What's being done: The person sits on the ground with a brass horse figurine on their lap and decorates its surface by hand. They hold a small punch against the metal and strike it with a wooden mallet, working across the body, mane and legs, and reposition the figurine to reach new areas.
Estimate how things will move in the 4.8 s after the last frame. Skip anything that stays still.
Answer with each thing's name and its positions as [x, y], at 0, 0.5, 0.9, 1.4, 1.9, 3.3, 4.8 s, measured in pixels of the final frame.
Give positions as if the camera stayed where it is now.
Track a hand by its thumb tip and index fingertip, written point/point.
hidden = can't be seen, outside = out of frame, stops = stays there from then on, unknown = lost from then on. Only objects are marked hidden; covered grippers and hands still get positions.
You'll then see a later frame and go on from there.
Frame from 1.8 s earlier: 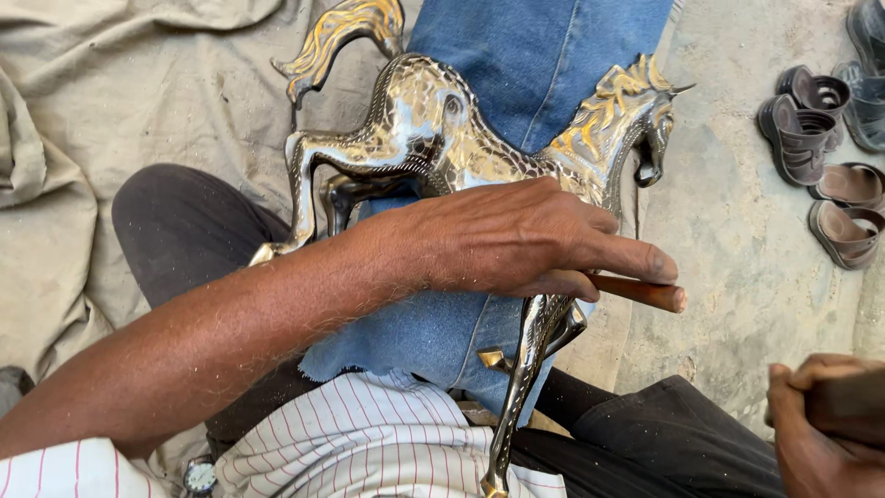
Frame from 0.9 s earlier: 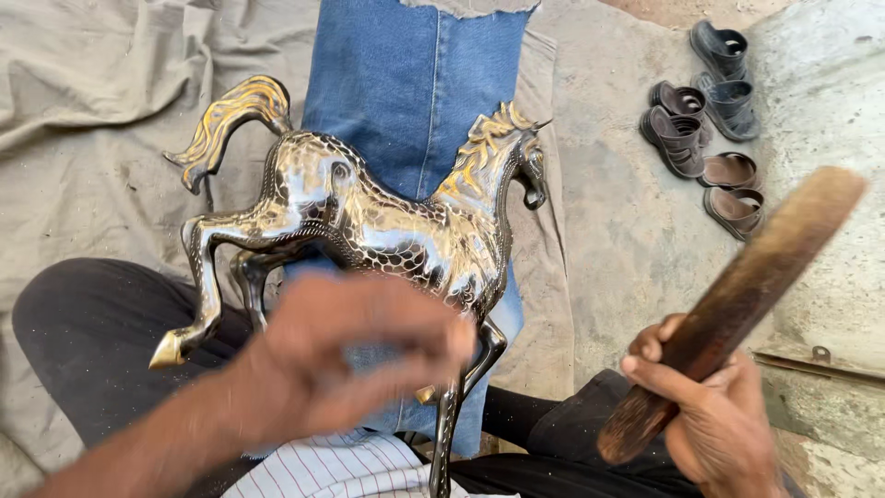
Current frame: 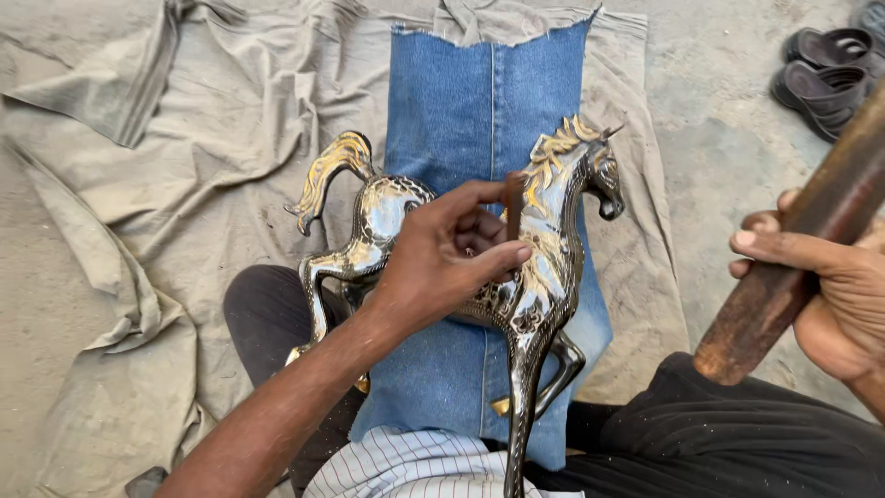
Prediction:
small brown punch: [514, 208] [555, 166] [522, 174] [549, 165] [546, 167] [535, 163] [536, 167]
wooden stick mallet: [805, 235] [768, 148] [745, 139] [768, 180] [655, 136] [599, 85] [595, 87]
left hand: [526, 253]/[522, 198] [560, 207]/[550, 153] [544, 207]/[522, 159] [556, 202]/[549, 156] [552, 204]/[548, 154] [546, 200]/[532, 155] [542, 203]/[534, 153]
right hand: [750, 242]/[790, 204] [726, 152]/[733, 122] [700, 149]/[712, 122] [733, 153]/[762, 122] [717, 180]/[705, 146] [682, 146]/[667, 117] [682, 152]/[672, 131]

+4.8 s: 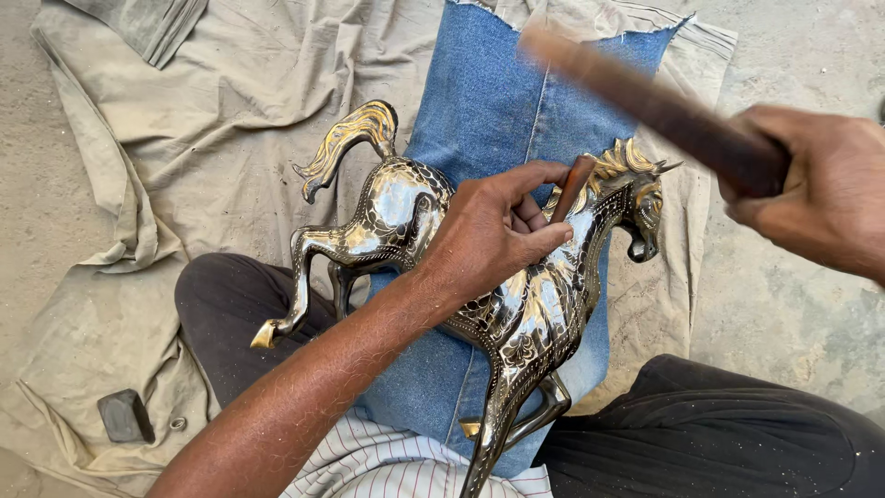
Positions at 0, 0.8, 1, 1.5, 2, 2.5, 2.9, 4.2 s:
small brown punch: [570, 191] [573, 195] [571, 197] [561, 193] [571, 200] [570, 182] [543, 194] [549, 292]
wooden stick mallet: [661, 111] [830, 143] [706, 151] [859, 245] [742, 155] [820, 143] [869, 128] [836, 397]
left hand: [566, 234]/[571, 174] [567, 239]/[575, 177] [565, 240]/[572, 178] [560, 237]/[564, 179] [568, 244]/[572, 189] [567, 233]/[573, 174] [549, 239]/[534, 195] [537, 338]/[550, 272]
right hand: [743, 209]/[738, 181] [748, 208]/[767, 151] [769, 234]/[770, 201] [765, 216]/[798, 170] [766, 246]/[784, 214] [770, 258]/[793, 222] [747, 179]/[771, 134] [828, 295]/[825, 310]

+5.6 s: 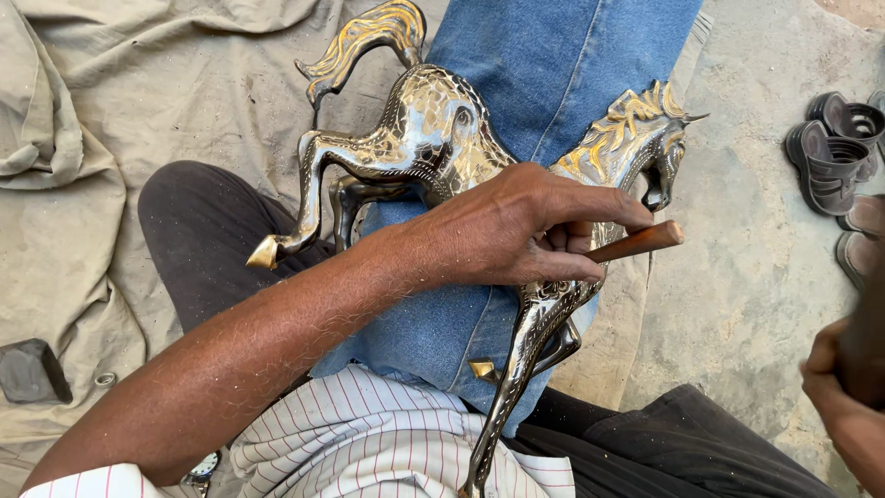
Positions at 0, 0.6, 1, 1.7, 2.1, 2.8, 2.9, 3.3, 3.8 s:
small brown punch: [632, 245] [632, 249] [629, 251] [630, 252] [634, 252] [637, 256] [636, 257] [644, 249] [605, 273]
wooden stick mallet: [866, 339] [846, 294] [813, 304] [863, 323] [874, 339] [871, 381] [811, 327] [831, 412] [785, 312]
left hand: [599, 287]/[663, 221] [592, 288]/[659, 228] [589, 290]/[656, 229] [592, 288]/[660, 230] [591, 289]/[661, 234] [593, 288]/[668, 234] [594, 289]/[668, 234] [608, 288]/[668, 219] [583, 306]/[624, 240]
right hand: [805, 379]/[805, 356] [801, 360]/[821, 338] [792, 372]/[798, 370] [797, 373]/[822, 367] [800, 364]/[820, 365] [801, 382]/[809, 377] [798, 381]/[806, 379] [790, 379]/[830, 359] [806, 393]/[822, 354]

